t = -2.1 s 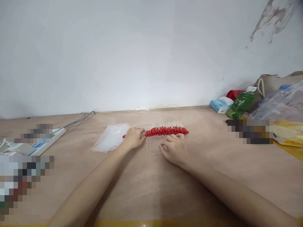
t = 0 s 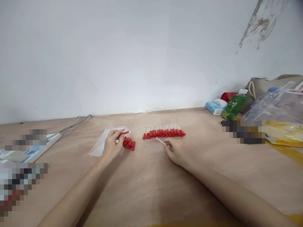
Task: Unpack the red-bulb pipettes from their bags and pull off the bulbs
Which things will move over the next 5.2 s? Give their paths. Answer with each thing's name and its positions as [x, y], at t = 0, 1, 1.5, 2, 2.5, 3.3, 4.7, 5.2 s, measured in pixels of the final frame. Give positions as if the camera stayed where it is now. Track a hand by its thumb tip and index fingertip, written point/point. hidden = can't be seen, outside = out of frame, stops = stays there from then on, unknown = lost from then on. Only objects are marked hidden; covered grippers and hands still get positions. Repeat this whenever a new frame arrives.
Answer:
red rubber bulb: [125, 133] [121, 139] hidden hidden hidden hidden hidden hidden
red rubber bulb: [144, 136] [144, 136] [145, 136] [142, 137] [155, 163] [148, 159] hidden hidden
clear glass pipette tube: hidden hidden [147, 129] [147, 130] [162, 163] [164, 150] hidden hidden
left hand: [124, 135]/[125, 129] [136, 146]/[132, 150] [143, 139]/[145, 137] [140, 145]/[143, 143] [155, 167]/[158, 160] [144, 160]/[148, 157] [146, 139]/[145, 134] [154, 137]/[151, 131]
right hand: [165, 145]/[162, 144] [149, 147]/[153, 147] [175, 148]/[177, 152] [174, 149]/[172, 142] [164, 161]/[161, 159] [174, 154]/[169, 151] [129, 166]/[136, 153] [140, 163]/[145, 154]

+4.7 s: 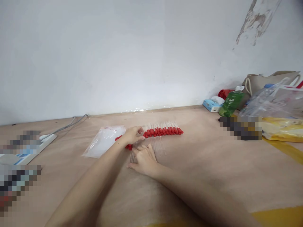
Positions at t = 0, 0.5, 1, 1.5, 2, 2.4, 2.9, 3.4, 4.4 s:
red rubber bulb: [145, 134] [145, 132] [138, 129] [147, 156] [148, 161] [146, 156] [119, 134] [118, 139] hidden
clear glass pipette tube: hidden [147, 126] [145, 123] [156, 156] [156, 162] [157, 156] [148, 143] hidden hidden
left hand: [144, 138]/[143, 133] [152, 136]/[148, 130] [141, 130]/[142, 127] [147, 159]/[149, 154] [147, 161]/[148, 164] [142, 155]/[143, 158] [119, 136]/[121, 133] [126, 166]/[123, 155] [141, 153]/[141, 145]
right hand: [126, 166]/[133, 153] [137, 163]/[143, 154] [163, 150]/[162, 144] [160, 157]/[158, 155] [161, 161]/[161, 162] [166, 155]/[163, 155] [151, 147]/[150, 148] [129, 160]/[135, 151] [173, 146]/[172, 146]

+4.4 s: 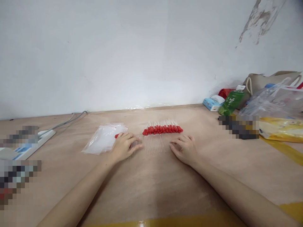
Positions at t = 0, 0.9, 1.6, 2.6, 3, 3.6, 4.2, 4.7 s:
red rubber bulb: [144, 132] [141, 131] [151, 162] [118, 135] [117, 135] hidden hidden hidden
clear glass pipette tube: [147, 125] [146, 125] [157, 162] [140, 140] hidden hidden hidden hidden
red rubber bulb: hidden hidden [145, 132] [145, 132] [145, 132] [145, 131] [138, 140] [150, 156]
clear glass pipette tube: hidden hidden hidden [146, 126] [146, 126] [146, 125] [145, 134] [157, 157]
left hand: [140, 150]/[140, 142] [142, 133]/[139, 136] [149, 161]/[150, 161] [123, 136]/[120, 136] [128, 162]/[124, 152] [144, 132]/[141, 135] [136, 143]/[137, 144] [146, 159]/[148, 159]
right hand: [172, 144]/[171, 144] [171, 145]/[169, 139] [163, 162]/[162, 162] [141, 144]/[142, 145] [135, 154]/[139, 145] [175, 144]/[173, 145] [171, 148]/[170, 134] [161, 156]/[159, 154]

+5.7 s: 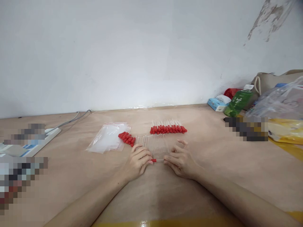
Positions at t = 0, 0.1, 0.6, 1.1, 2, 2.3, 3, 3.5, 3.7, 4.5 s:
red rubber bulb: [154, 160] [154, 161] [138, 140] [123, 128] hidden hidden hidden hidden hidden hidden
clear glass pipette tube: [160, 160] [160, 161] [169, 142] [143, 139] hidden hidden hidden hidden hidden hidden
red rubber bulb: hidden hidden [151, 131] [151, 131] [151, 131] [152, 130] [149, 149] [152, 157] [152, 159] [126, 129]
clear glass pipette tube: hidden hidden hidden hidden [152, 124] [153, 124] [159, 149] [159, 157] [159, 159] [152, 138]
left hand: [153, 161]/[154, 161] [153, 161]/[154, 161] [135, 143]/[138, 138] [124, 129]/[122, 128] [145, 130]/[144, 133] [150, 129]/[147, 133] [146, 153]/[145, 155] [151, 158]/[152, 158] [150, 160]/[150, 162] [126, 130]/[126, 126]
right hand: [167, 159]/[166, 161] [167, 160]/[167, 162] [177, 146]/[171, 144] [143, 144]/[142, 144] [167, 143]/[165, 139] [176, 141]/[173, 138] [164, 154]/[162, 143] [163, 157]/[162, 157] [164, 160]/[162, 159] [158, 142]/[156, 143]

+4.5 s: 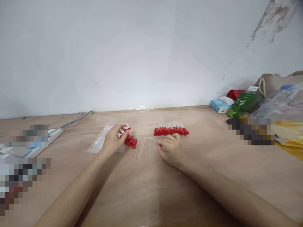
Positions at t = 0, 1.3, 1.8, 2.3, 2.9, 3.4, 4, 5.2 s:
red rubber bulb: [156, 132] [155, 131] [146, 129] [152, 156] [154, 165] [153, 162] [132, 131] hidden
clear glass pipette tube: [157, 124] [157, 124] [156, 124] [160, 156] [161, 165] [160, 162] [158, 139] hidden
left hand: [127, 132]/[127, 127] [159, 135]/[158, 129] [145, 133]/[146, 130] [150, 160]/[153, 154] [154, 165]/[153, 166] [149, 161]/[152, 160] [131, 134]/[131, 130] [150, 134]/[149, 132]
right hand: [159, 144]/[157, 146] [170, 151]/[169, 153] [170, 152]/[167, 147] [164, 158]/[161, 155] [166, 166]/[164, 166] [169, 164]/[166, 163] [159, 142]/[156, 142] [166, 152]/[167, 153]

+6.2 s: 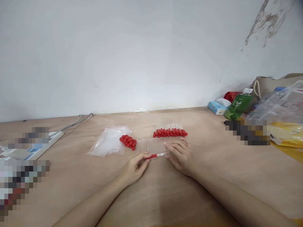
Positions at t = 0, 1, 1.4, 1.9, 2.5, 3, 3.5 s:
red rubber bulb: [152, 156] [152, 167] [122, 131] [120, 136] stops
clear glass pipette tube: [162, 154] [159, 166] [163, 146] [146, 144] hidden hidden hidden
left hand: [147, 160]/[151, 157] [146, 165]/[149, 167] [121, 134]/[123, 130] [121, 134]/[121, 136] [120, 131]/[120, 132] [156, 136]/[153, 137] [144, 138]/[144, 137]
right hand: [168, 155]/[164, 146] [170, 164]/[166, 163] [169, 151]/[164, 147] [147, 147]/[148, 149] [150, 152]/[152, 149] [170, 148]/[169, 149] [170, 148]/[168, 140]

